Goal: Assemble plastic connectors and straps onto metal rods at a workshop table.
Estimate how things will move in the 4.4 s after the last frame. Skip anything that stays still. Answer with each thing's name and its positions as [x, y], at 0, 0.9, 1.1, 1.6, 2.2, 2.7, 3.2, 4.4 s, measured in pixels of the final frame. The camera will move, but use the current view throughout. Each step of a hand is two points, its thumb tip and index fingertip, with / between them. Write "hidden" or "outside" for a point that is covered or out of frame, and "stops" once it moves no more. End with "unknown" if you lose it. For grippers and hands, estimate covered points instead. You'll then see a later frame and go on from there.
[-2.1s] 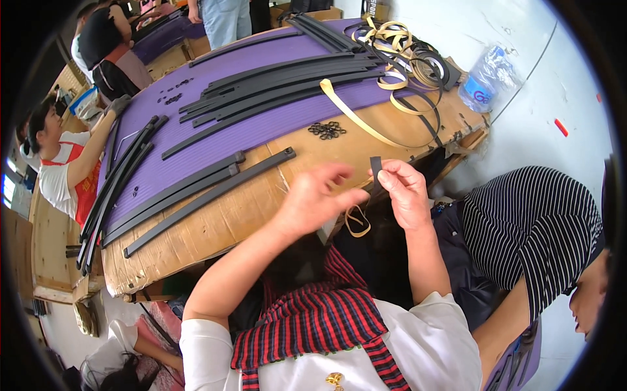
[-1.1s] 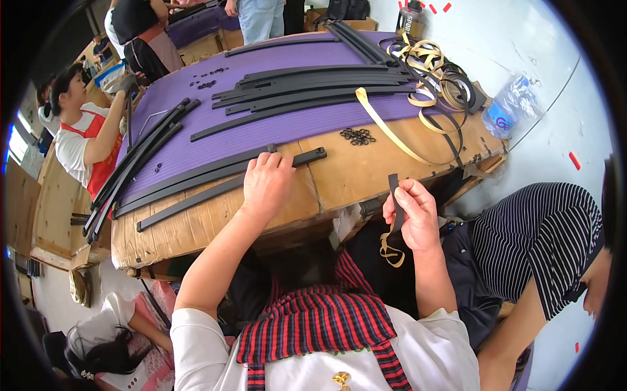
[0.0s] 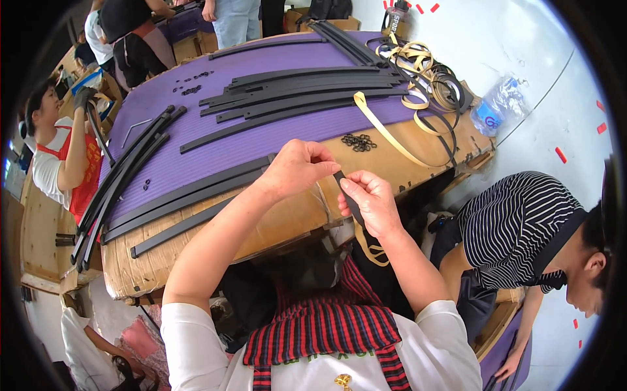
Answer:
black adhesive strap with yellow backing: [354, 207] [329, 201] [330, 185] [331, 183] [329, 182] [342, 178] [381, 165] [375, 163]
left hand: [336, 168]/[329, 168] [307, 171]/[301, 174] [314, 156]/[308, 158] [320, 157]/[314, 160] [318, 157]/[312, 161] [319, 153]/[320, 153] [314, 139]/[316, 136] [341, 193]/[344, 188]
right hand: [344, 180]/[341, 183] [333, 202]/[334, 204] [334, 186]/[335, 193] [335, 182]/[338, 191] [333, 184]/[337, 192] [345, 171]/[342, 180] [379, 153]/[375, 160] [378, 154]/[374, 161]

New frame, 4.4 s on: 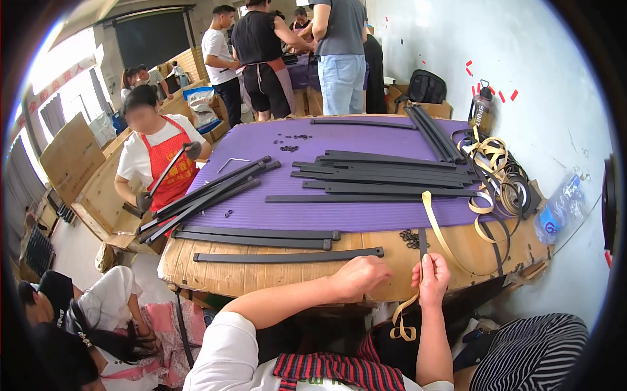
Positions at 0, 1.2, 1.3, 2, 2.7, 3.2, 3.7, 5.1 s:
left hand: [384, 281]/[388, 277] [383, 268]/[385, 262] [380, 261]/[381, 256] [371, 253]/[373, 239] [373, 254]/[375, 239] [368, 257]/[370, 241] [360, 260]/[365, 254] [377, 257]/[384, 248]

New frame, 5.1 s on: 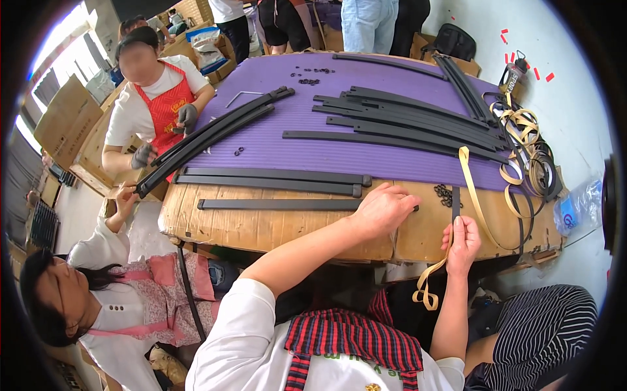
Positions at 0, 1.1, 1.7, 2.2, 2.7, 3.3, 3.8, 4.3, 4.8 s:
black adhesive strap with yellow backing: [456, 221] [451, 222] [443, 233] [444, 224] [442, 223] [418, 233] [410, 228] [406, 221] [406, 220]
left hand: [408, 209]/[416, 200] [405, 204]/[416, 189] [396, 180]/[397, 170] [407, 203]/[412, 193] [411, 204]/[416, 193] [420, 201]/[406, 197] [409, 195]/[402, 192] stops
right hand: [459, 218]/[454, 222] [455, 217]/[449, 221] [449, 225]/[445, 231] [447, 220]/[443, 225] [445, 220]/[441, 225] [420, 232]/[416, 238] [414, 228]/[410, 233] [412, 221]/[408, 226] [412, 221]/[407, 227]

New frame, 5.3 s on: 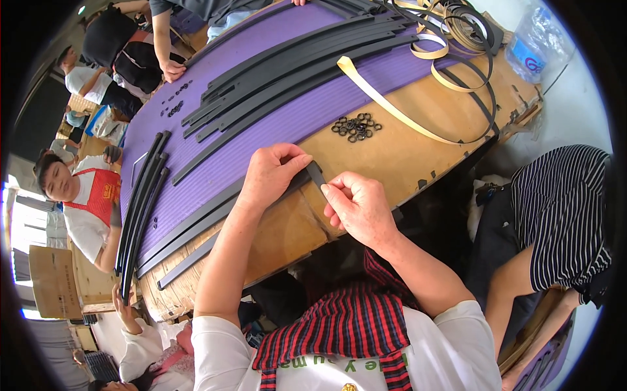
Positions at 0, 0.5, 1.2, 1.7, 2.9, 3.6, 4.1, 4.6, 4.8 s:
long black metal rod: [210, 245] [210, 245] [225, 237] [222, 243] [334, 282] [334, 291] [334, 299] [329, 324] [324, 327]
black adhesive strap with yellow backing: [322, 187] [325, 184] [325, 181] [324, 177] [354, 251] [355, 263] [359, 258] [388, 228] [393, 255]
left hand: [307, 158]/[302, 158] [309, 154]/[303, 153] [316, 167]/[307, 167] [312, 178]/[308, 160] [346, 271]/[332, 245] [340, 270]/[332, 260] [351, 277]/[335, 261] [360, 303]/[337, 285] [362, 299]/[336, 282]

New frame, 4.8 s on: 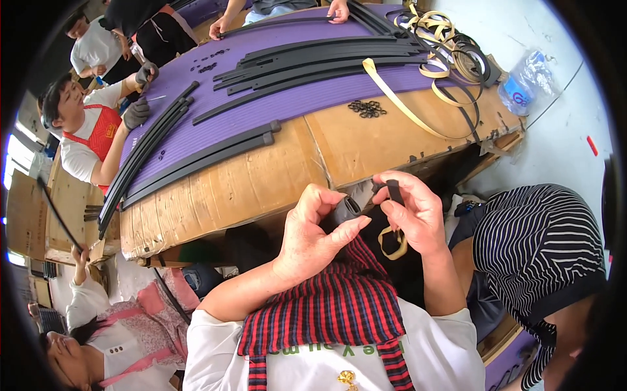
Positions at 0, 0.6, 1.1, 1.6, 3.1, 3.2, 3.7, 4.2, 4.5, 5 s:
long black metal rod: [342, 212] [337, 229] [335, 241] [320, 235] [330, 217] [329, 217] [329, 216] [323, 220] [322, 221] [327, 214]
black adhesive strap with yellow backing: [390, 195] [373, 210] [358, 217] [359, 211] [369, 193] [370, 191] [364, 190] [362, 191] [361, 193] [366, 185]
left hand: [363, 223]/[341, 206] [358, 233]/[335, 169] [359, 249]/[340, 184] [339, 245]/[321, 178] [335, 181]/[351, 227] [336, 179]/[352, 224] [332, 180]/[349, 213] [328, 179]/[341, 222] [328, 178]/[341, 219] [335, 179]/[348, 212]
right hand: [384, 201]/[382, 178] [351, 236]/[352, 190] [347, 255]/[345, 205] [343, 250]/[351, 198] [357, 210]/[356, 172] [358, 208]/[358, 170] [350, 208]/[351, 169] [347, 212]/[348, 171] [346, 213]/[349, 171] [350, 207]/[352, 167]

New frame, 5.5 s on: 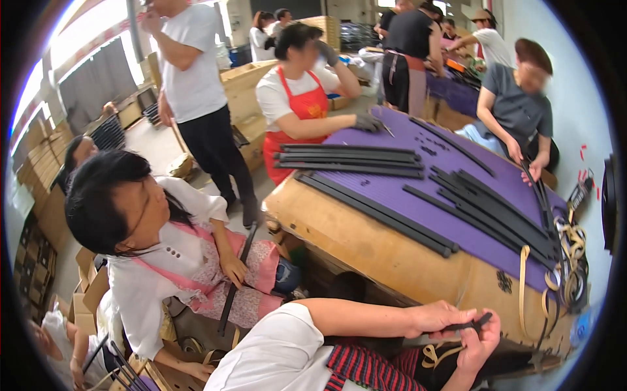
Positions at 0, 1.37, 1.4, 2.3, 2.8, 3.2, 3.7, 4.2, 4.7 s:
long black metal rod: [455, 326] [446, 313] [446, 313] [400, 332] [442, 319] [444, 316] [445, 323] [414, 334] [417, 335]
black adhesive strap with yellow backing: [482, 322] [472, 315] [471, 316] [471, 319] [470, 323] [462, 321] [464, 326] [464, 328] [468, 330]
left hand: [476, 309]/[456, 334] [446, 310]/[435, 324] [445, 309]/[433, 324] [450, 309]/[431, 335] [445, 317]/[428, 327] [444, 321]/[428, 328] [445, 318]/[429, 339] stops
right hand: [465, 331]/[483, 312] [457, 317]/[475, 301] [456, 317]/[473, 300] [456, 326]/[469, 306] [457, 323]/[470, 307] [451, 324]/[461, 310] [449, 332]/[463, 312] [448, 339]/[462, 315] [448, 338]/[466, 318]

